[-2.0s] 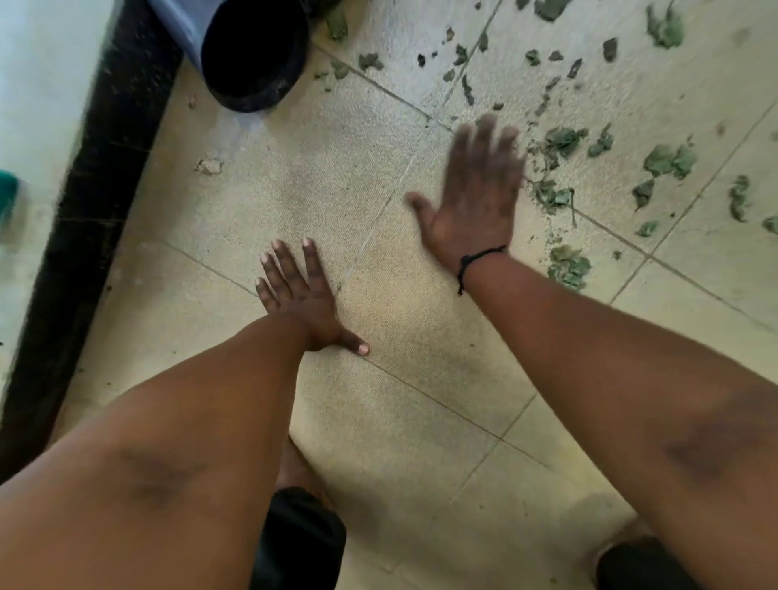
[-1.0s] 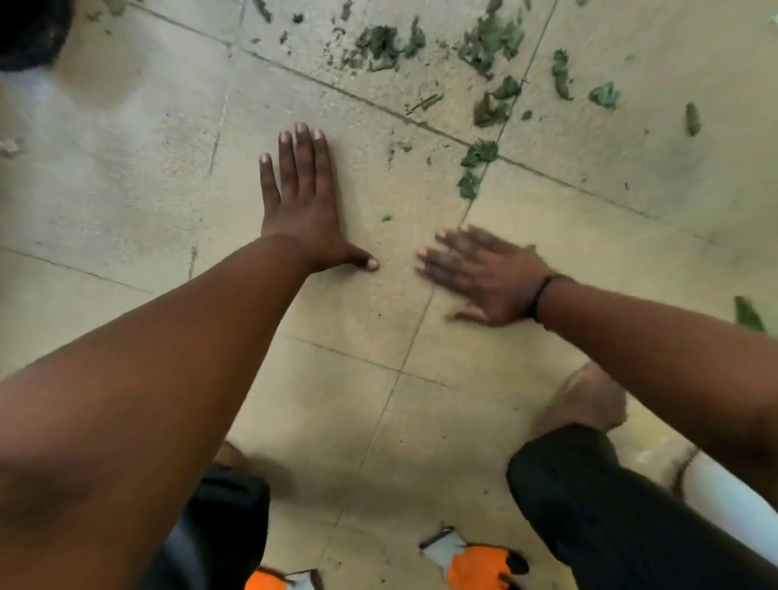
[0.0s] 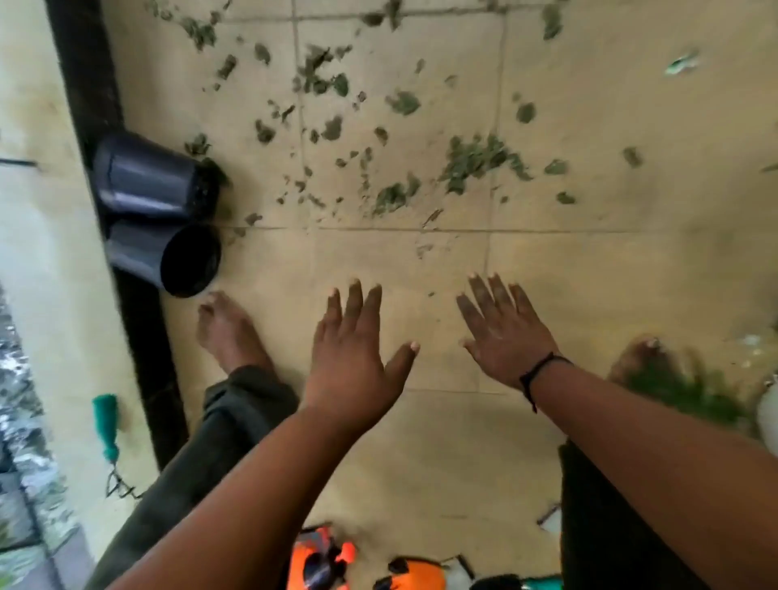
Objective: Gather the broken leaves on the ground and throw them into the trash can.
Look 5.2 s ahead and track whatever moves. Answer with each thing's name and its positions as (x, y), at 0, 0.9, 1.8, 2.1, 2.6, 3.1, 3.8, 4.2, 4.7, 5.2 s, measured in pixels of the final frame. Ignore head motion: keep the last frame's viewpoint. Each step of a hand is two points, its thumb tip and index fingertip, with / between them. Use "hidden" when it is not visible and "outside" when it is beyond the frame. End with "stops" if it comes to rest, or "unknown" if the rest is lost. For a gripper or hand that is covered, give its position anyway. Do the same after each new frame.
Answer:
black plastic pot: (164, 255) (164, 255) (132, 349) (186, 473) (183, 491) (160, 469) stops
black plastic pot: (156, 179) (102, 179) (56, 284) (84, 436) (168, 426) (167, 413) stops
left hand: (410, 332)/(365, 273) (122, 277)/(72, 235) (123, 369)/(54, 348) (162, 501)/(115, 466) (167, 455)/(130, 442) (109, 249)/(53, 214) (137, 243)/(52, 172) (135, 249)/(50, 175) (132, 250)/(45, 172) (133, 249)/(42, 172)
right hand: (461, 344)/(458, 295) (199, 186)/(194, 148) (115, 321)/(111, 228) (151, 425)/(92, 399) (157, 372)/(147, 347) (223, 249)/(213, 215) (212, 244)/(201, 223) (216, 243)/(228, 170) (209, 251)/(196, 194) (305, 128)/(307, 86)

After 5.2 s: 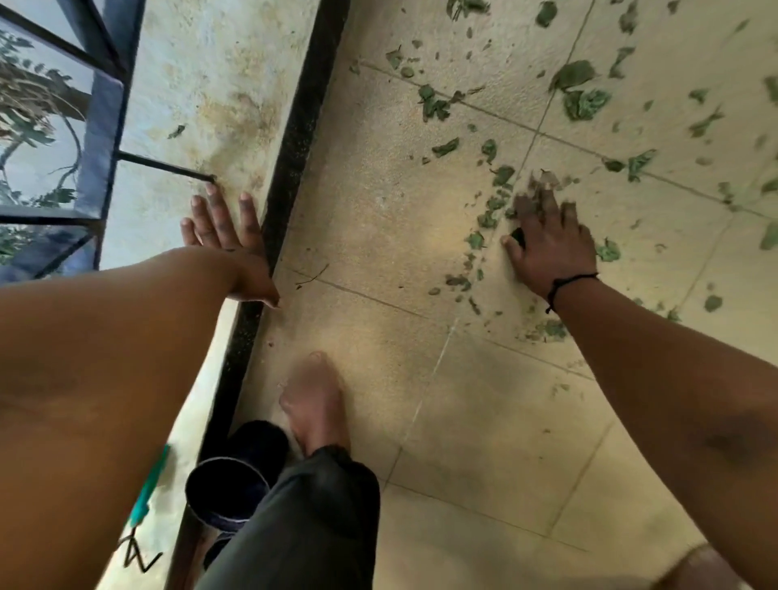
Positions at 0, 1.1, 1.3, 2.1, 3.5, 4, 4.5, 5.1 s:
left hand: (289, 303)/(229, 191) (603, 524)/(588, 502) (550, 499)/(556, 484) (507, 421)/(491, 376) (487, 400)/(448, 317) (532, 445)/(504, 371) (568, 478)/(550, 405) (564, 471)/(543, 399)
right hand: (510, 236)/(527, 195) (576, 380)/(574, 387) (647, 376)/(631, 385) (463, 344)/(466, 299) (473, 199)/(498, 157) (625, 344)/(639, 318) (691, 359)/(734, 354) (606, 382)/(662, 372)

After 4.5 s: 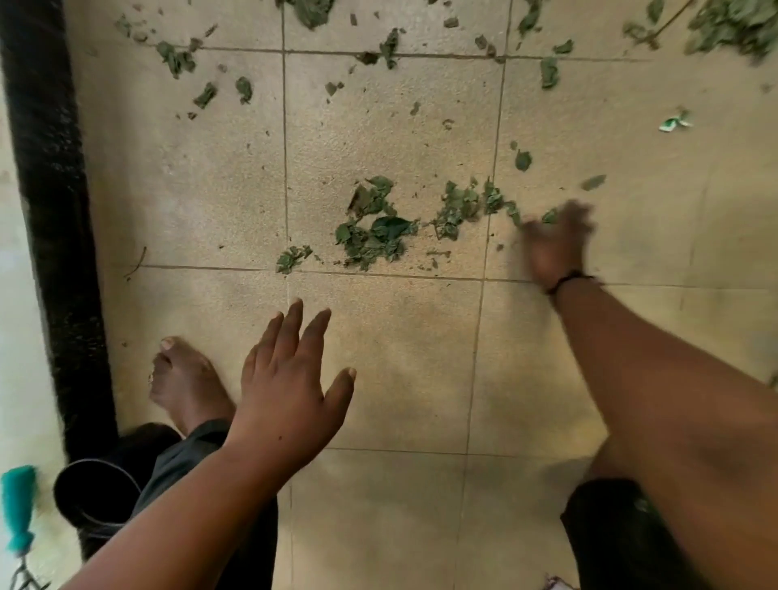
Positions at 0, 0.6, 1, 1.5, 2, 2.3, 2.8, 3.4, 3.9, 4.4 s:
bunch of broken green leaves: (462, 207) (462, 207) (462, 207) (392, 214) (393, 219) (399, 217) (403, 222) (376, 225) (365, 233) (366, 236)
left hand: (351, 358)/(320, 293) (357, 355)/(323, 293) (328, 355)/(296, 291) (286, 342)/(248, 283) (242, 328)/(208, 269) (240, 315)/(205, 253) (300, 343)/(258, 275) (365, 295)/(328, 206) (380, 286)/(346, 218) (282, 238)/(315, 246)
right hand: (525, 223)/(571, 204) (442, 271)/(505, 245) (550, 139)/(606, 130) (305, 279)/(321, 217) (312, 291)/(351, 217) (314, 280)/(315, 209) (406, 271)/(464, 194) (378, 278)/(359, 193) (364, 255)/(350, 211) (375, 224)/(369, 210)

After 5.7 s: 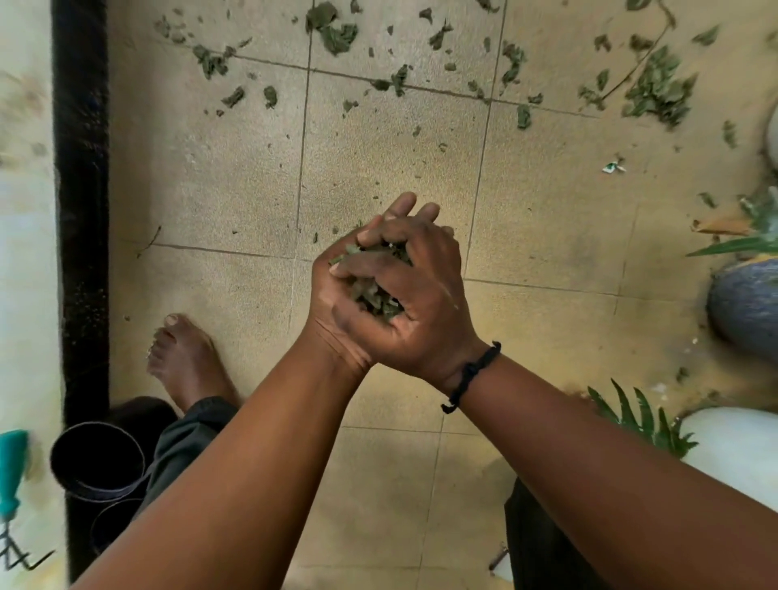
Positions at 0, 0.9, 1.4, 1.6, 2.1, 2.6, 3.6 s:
bunch of broken green leaves: (379, 282) outside (440, 84) (229, 125) (188, 157) (191, 135) (180, 134)

